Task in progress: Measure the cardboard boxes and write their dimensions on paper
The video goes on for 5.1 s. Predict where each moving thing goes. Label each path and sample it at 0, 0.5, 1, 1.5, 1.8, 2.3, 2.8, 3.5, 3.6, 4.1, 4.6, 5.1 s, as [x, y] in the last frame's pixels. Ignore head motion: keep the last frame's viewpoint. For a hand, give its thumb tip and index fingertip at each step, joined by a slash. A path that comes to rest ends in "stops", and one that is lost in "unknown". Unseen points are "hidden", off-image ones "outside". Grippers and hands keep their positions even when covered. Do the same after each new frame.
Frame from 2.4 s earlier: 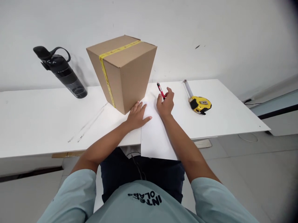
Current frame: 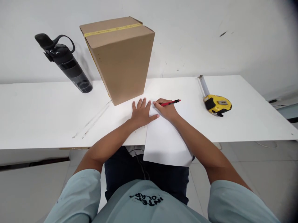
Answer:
red and black pen: [169, 103] [169, 104] [169, 103] [168, 104] [169, 102] [170, 103] [170, 103] [171, 106] [168, 106] [162, 100] stops
yellow and black tape measure: [218, 105] [218, 105] [218, 105] [218, 105] [218, 105] [218, 105] [218, 105] [218, 105] [218, 105] [218, 105] [209, 103] [210, 98]
right hand: [152, 102]/[156, 108] [152, 102]/[156, 108] [153, 102]/[156, 107] [153, 102]/[157, 108] [154, 101]/[159, 108] [154, 102]/[160, 108] [154, 101]/[160, 108] [156, 99]/[159, 103] [161, 98]/[163, 97] [169, 96]/[171, 92] [210, 96]/[210, 92] [199, 96]/[207, 92]

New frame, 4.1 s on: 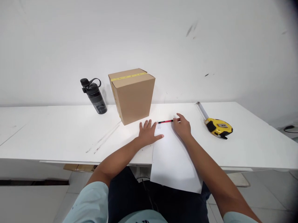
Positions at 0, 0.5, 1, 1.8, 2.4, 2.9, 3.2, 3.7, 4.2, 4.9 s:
brown cardboard box with yellow tape: [132, 96] [132, 96] [132, 96] [129, 98] [133, 129] [136, 127] [142, 130] [151, 153] [155, 157] [156, 158]
yellow and black tape measure: [219, 128] [213, 125] [214, 121] [214, 121] [216, 124] [211, 121] [209, 120] [229, 120] [168, 132] [204, 146]
left hand: [165, 135]/[156, 122] [164, 135]/[154, 123] [161, 134]/[155, 120] [116, 117]/[109, 99] [91, 151]/[103, 140] [113, 128]/[106, 117] [112, 128]/[111, 120] [119, 136]/[124, 120] [129, 128]/[128, 109] [145, 122]/[137, 107]
right hand: [174, 118]/[176, 114] [213, 119]/[214, 116] [203, 119]/[210, 116] [206, 119]/[212, 117] [211, 118]/[223, 122] [202, 121]/[211, 114] [197, 121]/[211, 112] [217, 114]/[239, 105] [164, 125]/[170, 105] [183, 140]/[187, 118]

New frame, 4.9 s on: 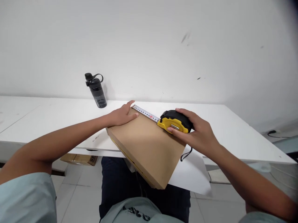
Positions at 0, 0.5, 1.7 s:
yellow and black tape measure: [176, 123] [180, 124] [190, 130]
left hand: [139, 114]/[134, 102] [139, 114]/[129, 101] [140, 113]/[137, 109]
right hand: [169, 128]/[174, 111] [171, 129]/[175, 110] [181, 135]/[186, 117]

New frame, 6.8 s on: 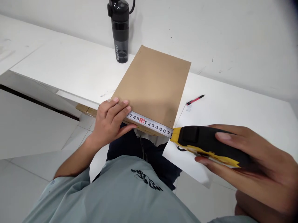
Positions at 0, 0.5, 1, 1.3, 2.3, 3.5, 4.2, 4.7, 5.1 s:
brown cardboard box with yellow tape: [151, 93] [162, 90] [159, 89] [154, 87] [153, 82] [114, 69] [123, 75] stops
yellow and black tape measure: [212, 146] [209, 136] [206, 128] [205, 124] [251, 124] hidden [239, 47] [237, 67] [230, 69]
left hand: [134, 127]/[132, 108] [140, 112]/[148, 97] [150, 118]/[153, 101] [151, 117]/[150, 95] [156, 120]/[160, 112] [64, 87]/[74, 77] [39, 52]/[72, 43] [96, 50]/[89, 25] [44, 14]/[91, 35]

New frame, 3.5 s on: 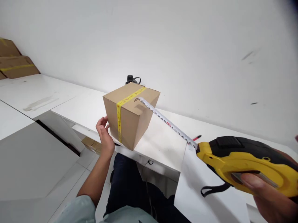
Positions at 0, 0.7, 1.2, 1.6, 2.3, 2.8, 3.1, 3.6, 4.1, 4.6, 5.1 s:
brown cardboard box with yellow tape: [130, 115] [141, 120] [143, 121] [142, 121] [145, 119] [145, 119] [145, 118] [145, 117] [142, 117] [138, 97] [138, 97]
yellow and black tape measure: hidden [200, 115] [208, 122] [205, 123] [196, 119] [193, 117] [193, 116] [194, 116] [196, 121] [229, 161] [199, 145]
left hand: [99, 126]/[104, 119] [101, 111]/[113, 104] [129, 111]/[125, 99] [112, 100]/[125, 103] [115, 100]/[124, 99] [111, 105]/[123, 101] [110, 106]/[122, 100] [115, 110]/[122, 99] [117, 107]/[119, 93] [185, 180]/[190, 139] [198, 124]/[194, 127]

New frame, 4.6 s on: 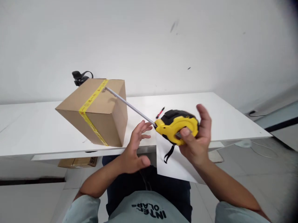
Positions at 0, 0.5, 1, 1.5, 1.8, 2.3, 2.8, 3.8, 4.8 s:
red and black pen: [160, 113] [160, 113] [160, 113] [160, 114] [160, 114] [167, 112] [177, 115] [171, 116] [170, 116]
yellow and black tape measure: [178, 127] [161, 122] [146, 116] stops
left hand: [150, 164]/[146, 123] [153, 105]/[153, 108] [143, 102]/[143, 104] [145, 104]/[146, 105] [146, 106]/[147, 107] [146, 103]/[143, 101] [140, 102]/[144, 104] stops
right hand: [180, 125]/[195, 104] [161, 127]/[166, 114] [144, 122]/[144, 112] [166, 112]/[162, 109] [165, 112]/[161, 111] [162, 110]/[168, 113] [160, 113]/[161, 118] [156, 118]/[163, 123] [157, 118]/[163, 124]

